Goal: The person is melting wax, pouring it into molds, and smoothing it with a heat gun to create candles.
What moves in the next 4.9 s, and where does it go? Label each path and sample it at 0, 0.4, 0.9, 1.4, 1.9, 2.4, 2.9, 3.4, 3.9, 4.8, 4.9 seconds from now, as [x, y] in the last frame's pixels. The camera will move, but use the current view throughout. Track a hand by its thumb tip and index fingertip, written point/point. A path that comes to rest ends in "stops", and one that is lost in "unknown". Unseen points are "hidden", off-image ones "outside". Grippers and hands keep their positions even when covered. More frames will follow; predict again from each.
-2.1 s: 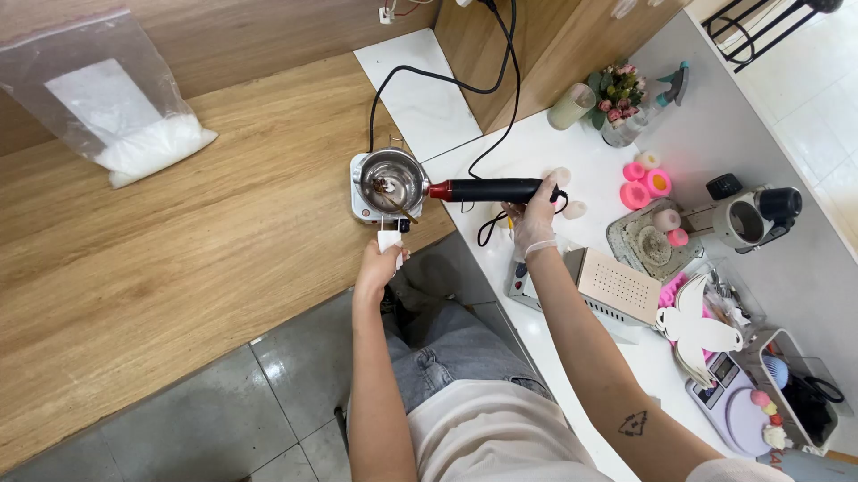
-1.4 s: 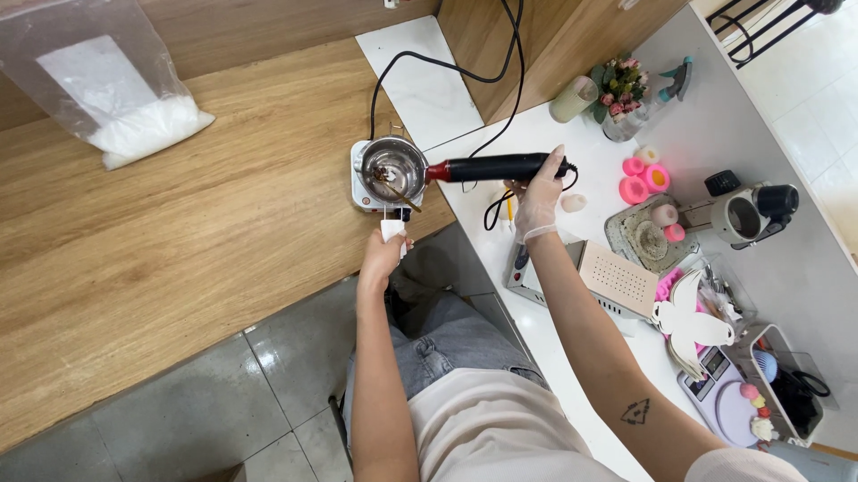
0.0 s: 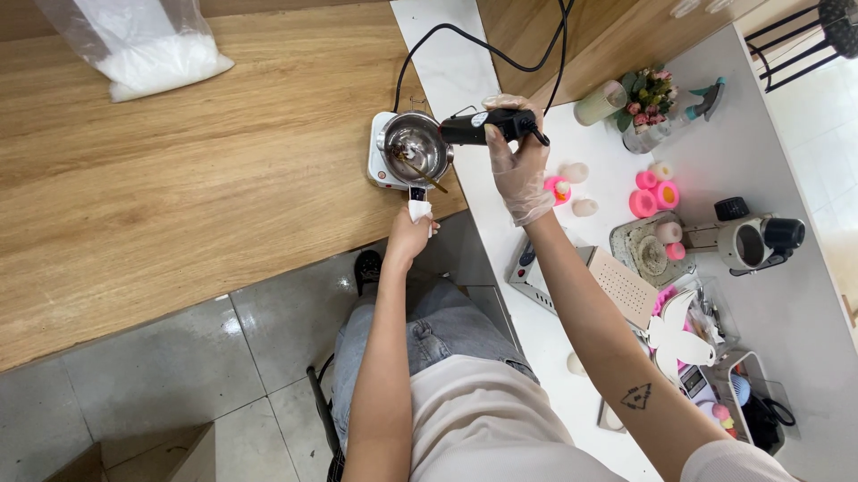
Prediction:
black heat gun with red nozzle: [480, 127] [478, 129] [475, 124] [466, 119] [467, 119] [466, 118] [465, 119] [474, 105] [491, 94] [518, 130] [514, 143]
right hand: [486, 124]/[502, 104] [483, 126]/[494, 110] [482, 122]/[493, 104] [470, 115]/[486, 99] [474, 113]/[488, 99] [471, 112]/[485, 99] [475, 109]/[490, 94] [493, 91]/[503, 79] [505, 58]/[514, 63] [588, 119]/[553, 131] [583, 145]/[548, 154]

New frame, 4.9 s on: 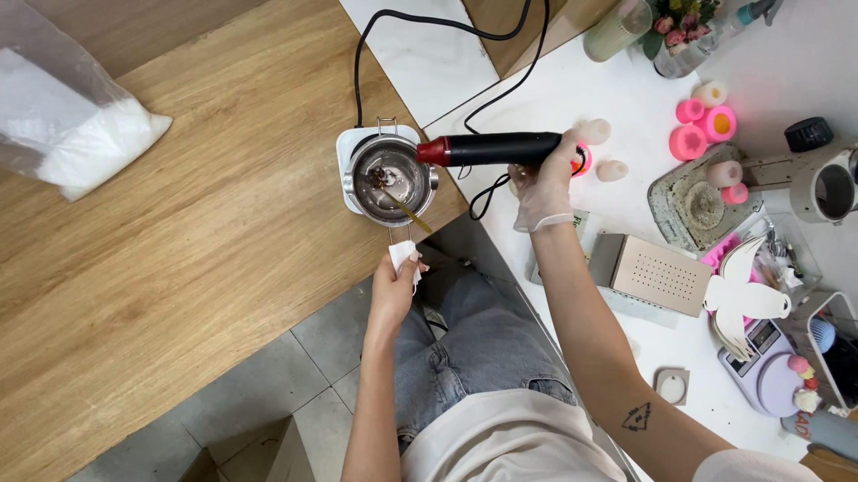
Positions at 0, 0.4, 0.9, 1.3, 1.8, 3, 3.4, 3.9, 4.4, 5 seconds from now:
black heat gun with red nozzle: [491, 149] [484, 112] [472, 84] [463, 72] [464, 76] [470, 85] stops
folded white tissue: [404, 254] [391, 248] [370, 243] [357, 249] [362, 254] [337, 255] [347, 263] [368, 260] [378, 255] [394, 269]
thin gold stirring spoon: [405, 210] [405, 210] [405, 210] [405, 210] [405, 210] [405, 210] [388, 196] [388, 170] stops
left hand: [412, 258]/[417, 260] [400, 249]/[403, 251] [372, 239]/[376, 248] [356, 244]/[364, 245] [359, 248]/[369, 252] [334, 251]/[344, 253] [322, 259]/[351, 246] [342, 253]/[372, 239] [354, 245]/[382, 242] [386, 250]/[409, 251]
right hand: [578, 127]/[537, 144] [521, 151]/[509, 142] [509, 123]/[494, 109] [509, 106]/[483, 98] [498, 112]/[483, 101] [419, 229]/[434, 208] [399, 222]/[416, 205] [405, 182]/[403, 173] [399, 170]/[389, 169] [406, 159]/[399, 163]

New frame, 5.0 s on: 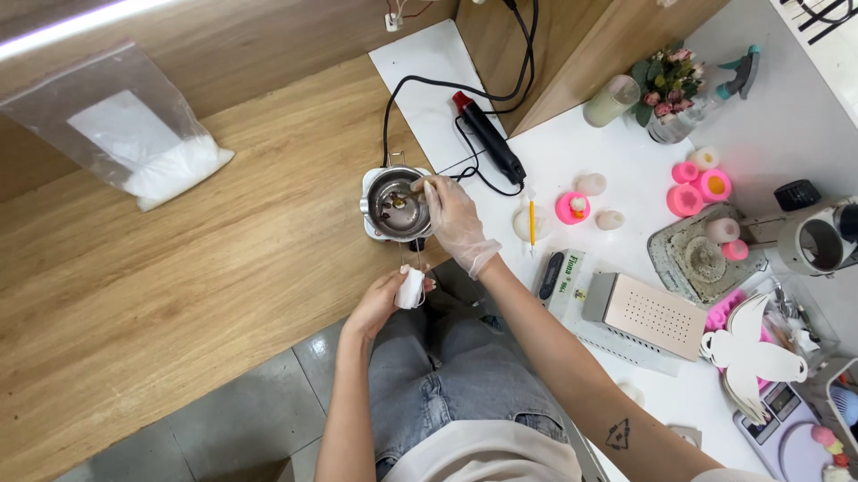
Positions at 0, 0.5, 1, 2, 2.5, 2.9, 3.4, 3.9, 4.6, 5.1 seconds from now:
folded white tissue: [410, 287] [420, 272] [403, 276] stops
thin gold stirring spoon: [410, 195] [415, 195] [408, 188] [439, 197] [423, 203] [414, 204] [427, 207] [418, 198] [417, 204] [418, 194]
left hand: [404, 268]/[425, 272] [409, 253]/[430, 251] [399, 266]/[420, 267] [404, 261]/[416, 259] stops
right hand: [426, 184]/[420, 188] [425, 188]/[423, 181] [413, 170]/[410, 169] [454, 169]/[447, 175] [439, 175]/[433, 181] [429, 185]/[422, 187] [434, 187]/[432, 187] [422, 184]/[417, 179] stops

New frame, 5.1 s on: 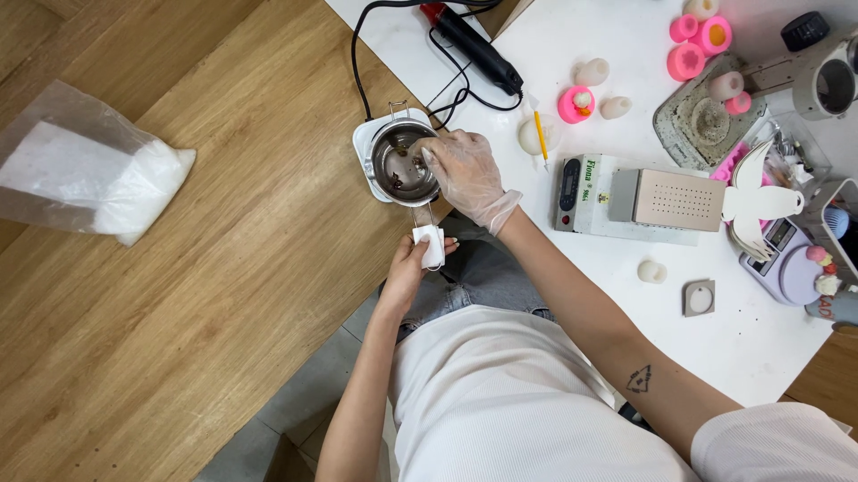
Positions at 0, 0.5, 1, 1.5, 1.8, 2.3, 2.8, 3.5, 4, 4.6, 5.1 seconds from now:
thin gold stirring spoon: [417, 151] [430, 148] [435, 153] [433, 150] [432, 150] [437, 158] [430, 164] [432, 172] [429, 160] [422, 158] [418, 163]
right hand: [427, 157]/[419, 147] [451, 148]/[445, 145] [454, 148]/[449, 147] [448, 151]/[445, 144] [450, 149]/[446, 144] [451, 150]/[449, 146] [439, 160]/[434, 157] [456, 149]/[449, 159] [457, 148]/[449, 151] [451, 161]/[444, 153] [435, 161]/[426, 155]

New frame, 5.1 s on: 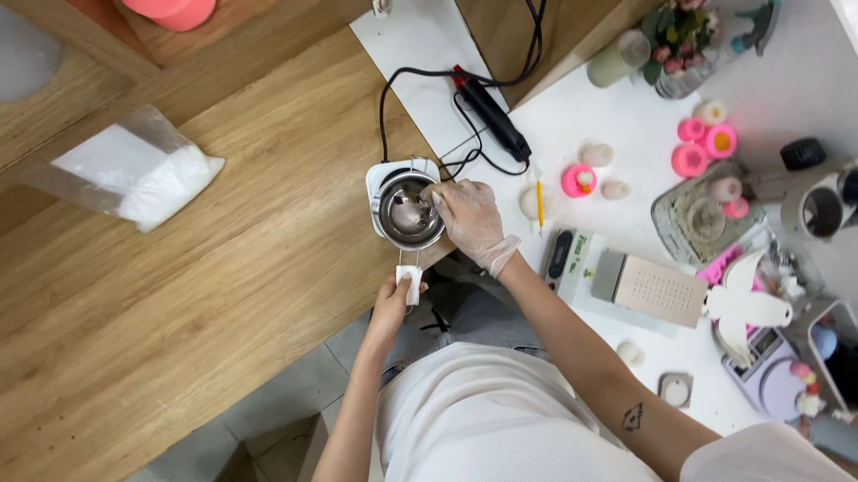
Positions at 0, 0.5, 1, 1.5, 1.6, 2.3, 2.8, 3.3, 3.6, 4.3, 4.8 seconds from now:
steel melting pot with wire handle: [412, 210] [411, 220] [415, 225] [410, 230] [411, 229] [409, 228] stops
thin gold stirring spoon: [421, 201] [437, 231] [433, 236] [431, 241] [421, 241] [420, 252] [414, 259] [417, 258] [421, 265] stops
right hand: [436, 202]/[429, 195] [448, 223]/[444, 218] [443, 229]/[436, 229] [439, 222]/[437, 227] [438, 222]/[433, 226] [427, 238]/[427, 237] [422, 243]/[422, 248] [429, 249]/[427, 249] [429, 251]/[430, 252] [425, 248]/[426, 249] [420, 256]/[422, 258]

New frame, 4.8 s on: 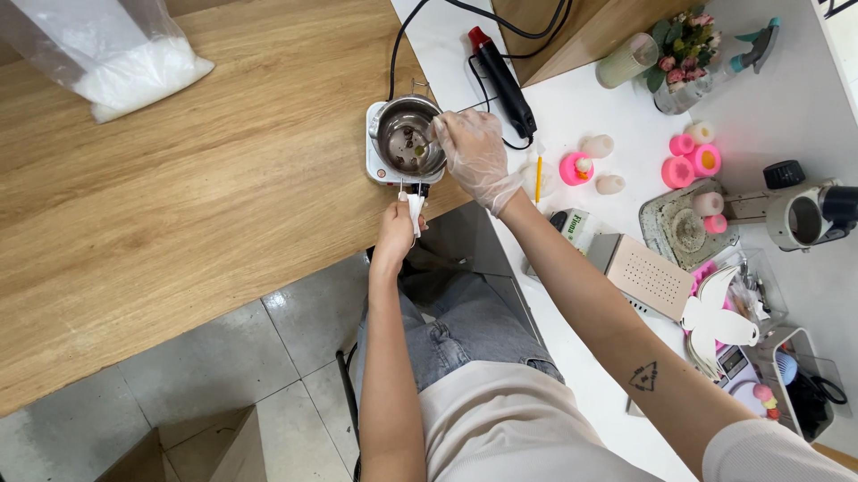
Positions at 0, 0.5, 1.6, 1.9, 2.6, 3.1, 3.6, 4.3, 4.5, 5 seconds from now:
right hand: [437, 125]/[436, 135] [434, 131]/[435, 134] [447, 114]/[448, 121] [441, 120]/[442, 129] [446, 126]/[446, 132] [448, 123]/[447, 131] [448, 120]/[448, 129] [444, 127]/[445, 128] [446, 128]/[446, 133] [439, 131]/[437, 134]

